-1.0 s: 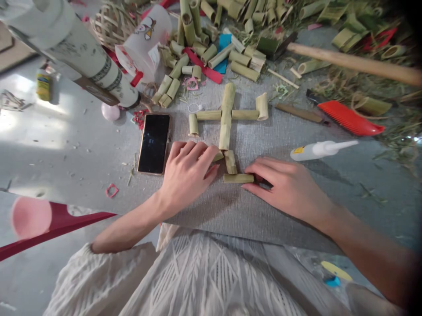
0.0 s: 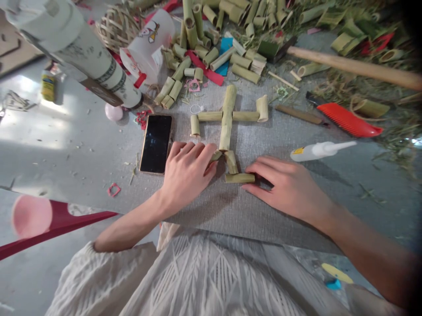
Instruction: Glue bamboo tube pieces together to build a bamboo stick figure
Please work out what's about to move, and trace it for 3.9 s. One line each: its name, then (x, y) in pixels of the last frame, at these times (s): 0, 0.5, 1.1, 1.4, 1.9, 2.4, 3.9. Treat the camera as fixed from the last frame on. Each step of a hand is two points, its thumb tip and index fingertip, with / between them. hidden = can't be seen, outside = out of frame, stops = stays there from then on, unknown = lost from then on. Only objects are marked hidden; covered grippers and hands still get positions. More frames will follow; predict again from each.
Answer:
long bamboo tube: (214, 159) (204, 173) stops
left hand: (210, 159)/(213, 157) (180, 156)/(189, 155) (202, 123)/(207, 115) (205, 117)/(208, 116) (205, 112)/(207, 115) (204, 114)/(208, 116) (201, 114)/(208, 117)
right hand: (245, 182)/(250, 178) (228, 185)/(227, 163) (265, 91)/(257, 98) (251, 112)/(248, 116) (247, 113)/(246, 118) (248, 112)/(247, 119) (250, 111)/(249, 121)

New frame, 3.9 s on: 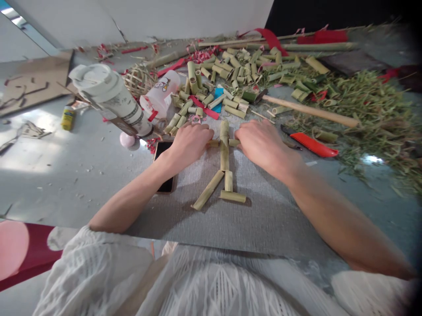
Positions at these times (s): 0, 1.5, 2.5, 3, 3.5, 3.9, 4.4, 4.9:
left hand: (203, 141)/(208, 143) (205, 142)/(208, 142) (194, 145)/(197, 136) (199, 144)/(200, 141) (198, 146)/(199, 143) (194, 150)/(196, 145) (193, 148)/(195, 141) (198, 149)/(197, 146)
right hand: (242, 139)/(242, 146) (242, 139)/(240, 144) (271, 130)/(276, 129) (272, 133)/(278, 133) unknown

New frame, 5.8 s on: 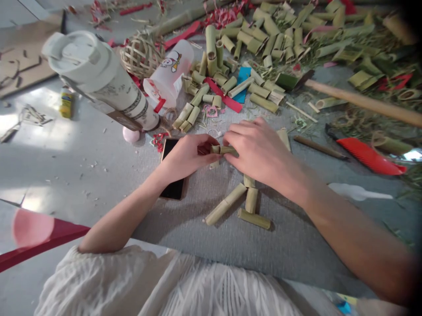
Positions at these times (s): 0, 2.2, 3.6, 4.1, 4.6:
short bamboo tube: (214, 152) (213, 153) (212, 158) (212, 158) (215, 166)
left hand: (221, 158)/(220, 150) (221, 154)/(221, 151) (208, 148)/(213, 146) (205, 155)/(215, 147) (212, 170)/(222, 167)

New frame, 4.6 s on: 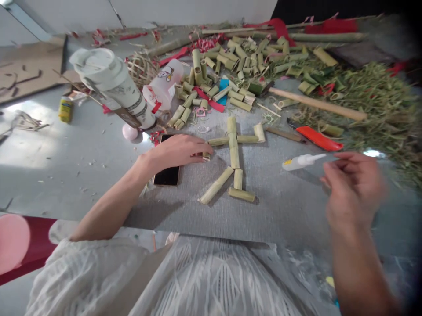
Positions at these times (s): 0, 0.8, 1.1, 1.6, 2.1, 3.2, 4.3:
white glue bottle: (300, 162) (279, 111) (241, 101) (236, 112) (234, 115) stops
short bamboo tube: (206, 155) (216, 149) stops
left hand: (204, 159)/(212, 156) (215, 152)/(218, 148) stops
right hand: (326, 164)/(336, 155) (261, 115)/(270, 108) (237, 96)/(237, 114) (224, 117)/(234, 123) (224, 120)/(234, 126) stops

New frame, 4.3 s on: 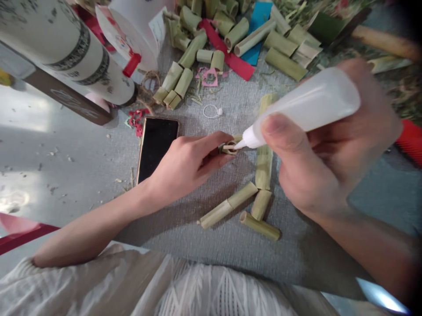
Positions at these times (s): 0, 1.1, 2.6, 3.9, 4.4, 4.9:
white glue bottle: (303, 107) (345, 104) (306, 136) hidden hidden hidden
short bamboo tube: (228, 147) (230, 149) (229, 150) (230, 148) (224, 158) (219, 148)
left hand: (230, 155)/(231, 148) (228, 157)/(231, 147) (229, 155)/(232, 149) (228, 157)/(232, 148) (209, 172)/(227, 166) (210, 222)/(208, 220)
right hand: (266, 115)/(288, 128) (295, 122)/(297, 122) (257, 152)/(266, 133) unknown

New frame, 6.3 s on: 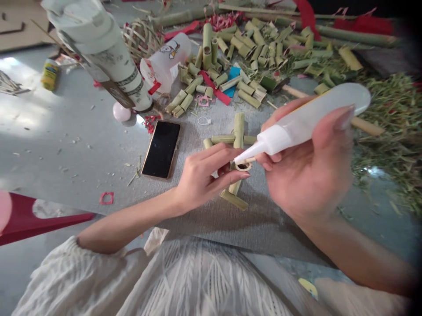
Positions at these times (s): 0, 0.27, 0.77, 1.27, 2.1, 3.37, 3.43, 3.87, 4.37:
white glue bottle: (307, 121) (309, 122) (313, 127) (299, 128) (283, 129) (349, 131) (356, 131) (340, 125) (337, 124)
left hand: (257, 182)/(246, 164) (257, 181)/(247, 164) (257, 182)/(248, 164) (254, 178)/(250, 158) (255, 182)/(248, 160) (254, 181)/(252, 158) stops
right hand: (331, 97)/(284, 121) (342, 101)/(285, 124) (336, 110)/(281, 131) unknown

